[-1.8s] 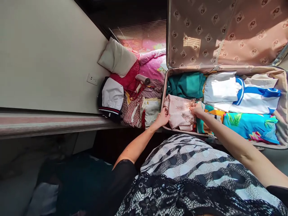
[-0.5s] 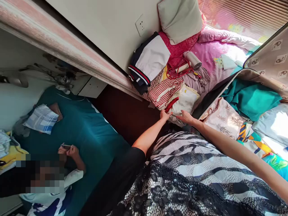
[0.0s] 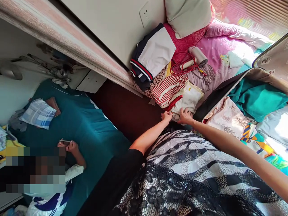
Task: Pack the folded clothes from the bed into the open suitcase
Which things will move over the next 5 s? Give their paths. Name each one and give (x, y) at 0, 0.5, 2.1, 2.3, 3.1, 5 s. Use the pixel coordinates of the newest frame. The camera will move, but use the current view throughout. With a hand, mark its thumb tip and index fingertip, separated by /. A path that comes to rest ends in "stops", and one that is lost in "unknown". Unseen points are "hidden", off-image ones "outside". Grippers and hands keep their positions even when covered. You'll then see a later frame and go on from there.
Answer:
off-white folded garment: (177, 116) (178, 117) (249, 92) (255, 93) stops
white gathered garment: (189, 98) (189, 98) (189, 98) (189, 98) (187, 106) (184, 108)
left hand: (172, 113)/(170, 113) (170, 113)/(172, 112) (182, 110)/(180, 110) (176, 110)/(176, 110) (179, 116)/(181, 111) (180, 121)/(183, 118)
right hand: (177, 123)/(180, 109) (181, 112)/(181, 109) (247, 97)/(248, 95) (254, 99)/(274, 94) (189, 103)/(190, 91) unknown

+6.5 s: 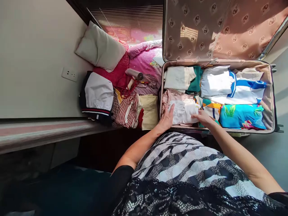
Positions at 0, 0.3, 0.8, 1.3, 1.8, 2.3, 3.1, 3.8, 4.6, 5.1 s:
red and white striped garment: (127, 111) (127, 111) (127, 111) (127, 111) (127, 111) (130, 109) (135, 111) (134, 109) (215, 95) (210, 84)
left hand: (171, 117)/(173, 104) (171, 121)/(174, 109) (175, 122)/(182, 111) (163, 115)/(165, 109) (129, 118)/(122, 118) (124, 119)/(120, 118) (136, 119)/(130, 115) (129, 120)/(126, 116) (205, 93)/(201, 92) (204, 94)/(206, 84)
right hand: (190, 116)/(192, 116) (195, 119)/(199, 120) (197, 119)/(197, 110) (191, 114)/(190, 107) (152, 113)/(150, 110) (144, 104)/(144, 102) (129, 104)/(128, 106) (133, 99)/(132, 99) unknown

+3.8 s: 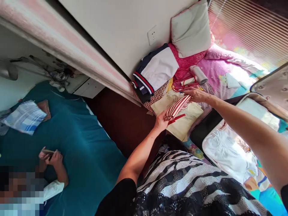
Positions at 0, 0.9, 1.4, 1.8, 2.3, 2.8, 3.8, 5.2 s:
red and white striped garment: (177, 107) (278, 164) (265, 142) (274, 143) (274, 143) (274, 143) (274, 143) hidden
pale cream-green garment: (163, 104) (163, 104) (163, 104) (163, 104) (163, 104) (170, 104) (173, 112) (284, 148)
left hand: (171, 116)/(172, 110) (280, 158)/(268, 150) (255, 149)/(268, 142) (262, 158)/(272, 155) unknown

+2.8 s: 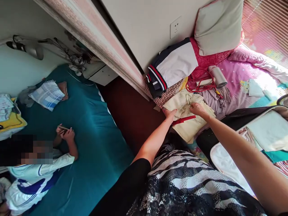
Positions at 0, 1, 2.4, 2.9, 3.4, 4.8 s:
pale cream-green garment: (181, 103) (183, 112) outside outside outside outside
left hand: (176, 110)/(171, 106) (178, 115)/(178, 112) outside (273, 167)/(283, 160) outside (224, 133)/(220, 127)
right hand: (191, 108)/(190, 109) (197, 111)/(196, 109) unknown

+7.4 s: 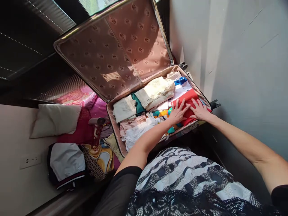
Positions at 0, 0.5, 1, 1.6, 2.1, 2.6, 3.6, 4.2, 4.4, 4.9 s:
red folded garment: (189, 107) (195, 106) stops
pale yellow garment: (113, 145) (113, 145) (113, 145) (123, 150) (123, 151) (85, 171) (174, 116) (169, 117) stops
left hand: (187, 120)/(190, 106) (181, 117)/(179, 109) (119, 161)/(116, 158) (129, 155)/(126, 155) (130, 160)/(130, 158) (90, 184)/(90, 181) (168, 132)/(170, 123) (119, 156)/(120, 151) (123, 162)/(119, 160) (131, 156)/(127, 156)
right hand: (189, 117)/(186, 105) (190, 116)/(192, 102) (167, 116)/(167, 114) (114, 141)/(111, 144) (118, 135)/(119, 137) (90, 150)/(99, 142) (186, 117)/(177, 108) (161, 122)/(150, 112) (129, 135)/(121, 130) (116, 142)/(116, 141)

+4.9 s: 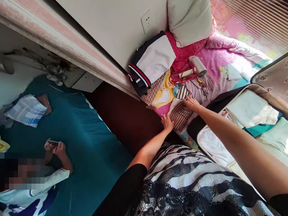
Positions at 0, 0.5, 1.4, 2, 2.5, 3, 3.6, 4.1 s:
brown striped garment: (181, 115) (181, 115) (222, 147) (219, 143) (214, 147) stops
white garment with red print: (173, 105) (173, 105) (173, 105) (173, 105) (177, 112) (179, 114) (187, 132) (229, 132)
left hand: (173, 122)/(170, 117) (172, 124)/(172, 121) (213, 129)/(220, 118) (209, 147)/(219, 135) (173, 117)/(168, 113) (174, 119)/(175, 113) (188, 127)/(190, 121) (230, 120)/(235, 113)
right hand: (185, 104)/(183, 102) (187, 106)/(185, 103) (243, 156)/(243, 152) (222, 153)/(222, 143) (219, 138)/(222, 123) (198, 119)/(193, 110) (218, 143)/(215, 134) unknown

